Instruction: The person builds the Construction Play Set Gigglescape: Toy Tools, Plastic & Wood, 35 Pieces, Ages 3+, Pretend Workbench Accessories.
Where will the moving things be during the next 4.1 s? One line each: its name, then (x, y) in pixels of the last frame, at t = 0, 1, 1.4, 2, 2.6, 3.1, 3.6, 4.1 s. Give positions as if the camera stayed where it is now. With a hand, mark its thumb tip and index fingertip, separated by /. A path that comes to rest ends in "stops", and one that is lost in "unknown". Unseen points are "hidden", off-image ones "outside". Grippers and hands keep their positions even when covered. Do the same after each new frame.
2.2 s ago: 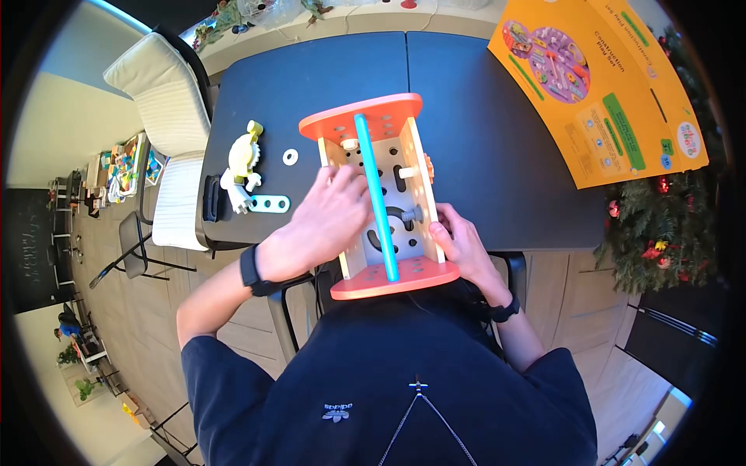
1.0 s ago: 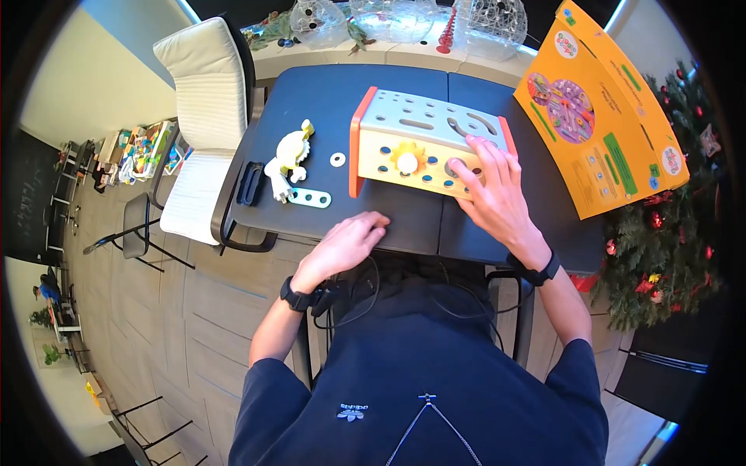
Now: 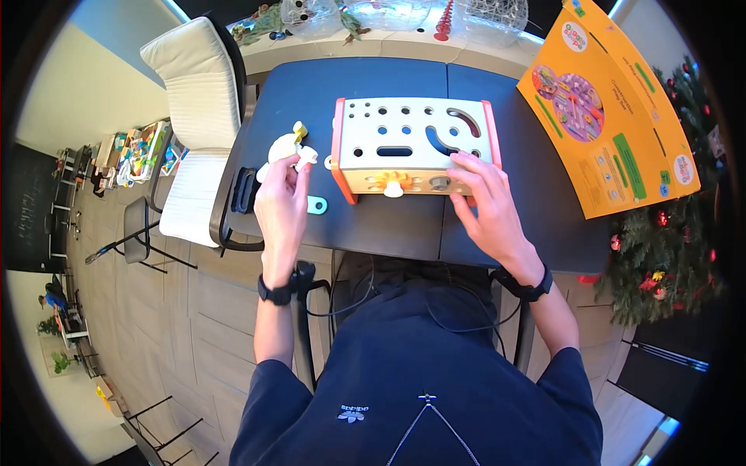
white toy bolt: (307, 156) (478, 150) stops
left hand: (307, 169)/(298, 162) (465, 160)/(462, 146) (474, 161)/(462, 144) (473, 163)/(459, 147) (471, 165)/(463, 138) (470, 161)/(479, 118) (469, 161)/(478, 111) (459, 151)/(476, 110)
right hand: (455, 197)/(452, 173) (491, 155)/(481, 142) (482, 156)/(488, 141) (482, 161)/(483, 140) (477, 155)/(480, 135) (477, 150)/(474, 139) (476, 152)/(486, 142) (481, 160)/(502, 161)

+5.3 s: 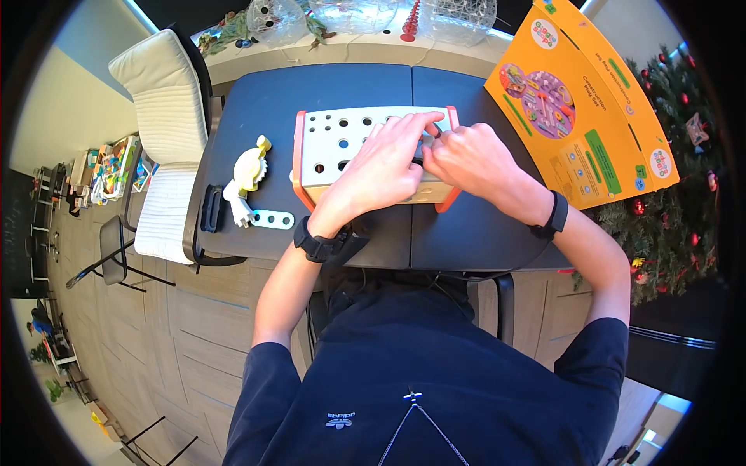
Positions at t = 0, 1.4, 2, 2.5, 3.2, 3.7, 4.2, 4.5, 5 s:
wooden toy toolbox with orange ends: (378, 155) (375, 198) (383, 212) (382, 210) (374, 208) stops
white toy bolt: hidden (430, 226) (409, 258) (415, 253) (421, 242) hidden hidden hidden hidden
white toy nut: (292, 176) (292, 176) (292, 176) (302, 172) (393, 247) (421, 237) stops
left hand: (404, 161)/(438, 117) (345, 242)/(339, 210) (340, 230)/(337, 206) (301, 179)/(293, 172) (387, 259)/(389, 241) (424, 247)/(403, 236) (423, 244)/(400, 238) (423, 250)/(405, 236) (420, 249)/(412, 230)
right hand: (437, 153)/(454, 159) (433, 225)/(440, 188) (424, 250)/(425, 230) (428, 242)/(428, 220) (433, 235)/(429, 208) (441, 229)/(431, 207) (434, 237)/(420, 224) stops

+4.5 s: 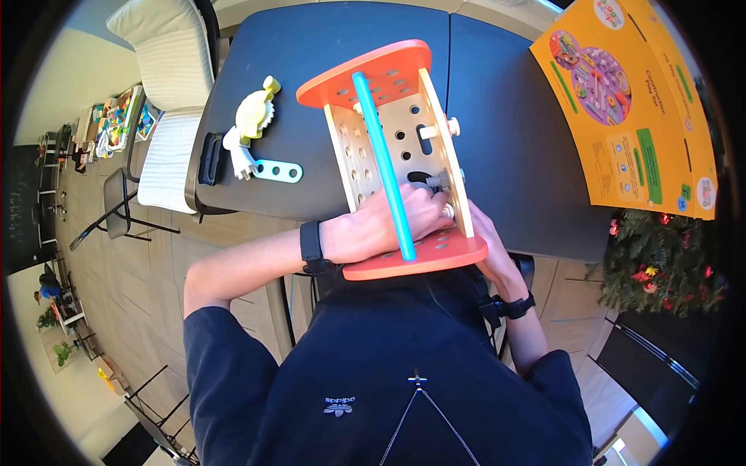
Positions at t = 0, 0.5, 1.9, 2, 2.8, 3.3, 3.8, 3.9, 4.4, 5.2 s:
left hand: (449, 224)/(430, 205) (445, 222)/(439, 198) (445, 220)/(430, 205) (441, 216)/(433, 200) (433, 220)/(427, 202) (433, 214)/(434, 199) (433, 214)/(435, 197) (433, 211)/(443, 195) (432, 215)/(425, 204) (445, 219)/(428, 204)

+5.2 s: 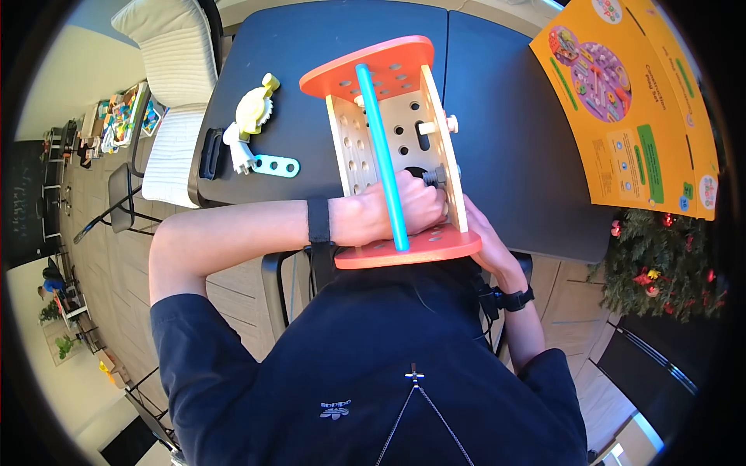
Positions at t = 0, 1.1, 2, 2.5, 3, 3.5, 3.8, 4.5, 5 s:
wooden toy toolbox with orange ends: hidden (399, 157) (399, 154) (388, 138) (426, 90) (416, 102) (400, 119) stops
white toy bolt: hidden hidden hidden hidden hidden (490, 130) (475, 164) (481, 148) (486, 136)
teal three-hole strip: (275, 165) (275, 165) (275, 165) (275, 165) (275, 165) (287, 152) (295, 144) (341, 130) (337, 128)
left hand: (439, 214)/(422, 200) (429, 209)/(423, 200) (429, 208)/(431, 199) (420, 201)/(436, 176) (331, 183)/(342, 164) (280, 173)/(290, 155) (287, 159)/(292, 133) (325, 146)/(352, 96) (254, 144)/(234, 115)

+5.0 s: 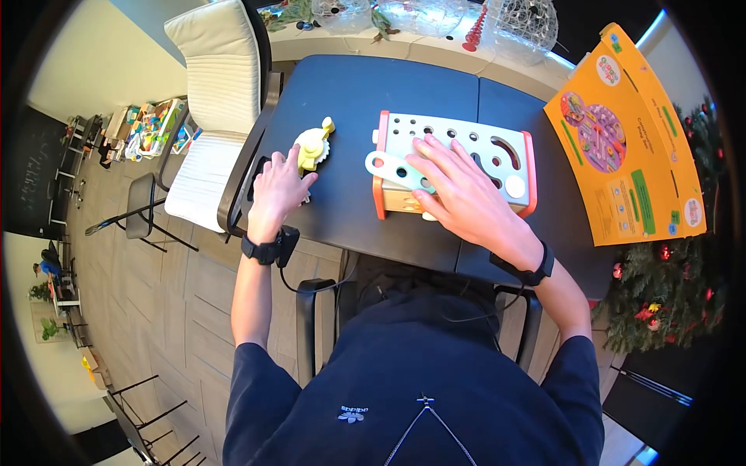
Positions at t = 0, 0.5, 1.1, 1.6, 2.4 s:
yellow toy circular saw: (309, 150) (327, 116) (403, 96) (410, 113) (402, 130)
left hand: (311, 178)/(295, 148) (333, 139)/(318, 136) (403, 105)/(405, 77) (413, 118)/(423, 77) (412, 140)/(421, 84)
right hand: (417, 194)/(415, 160) (419, 192)/(414, 159) (427, 186)/(432, 147) (425, 197)/(428, 169) (438, 197)/(421, 155)

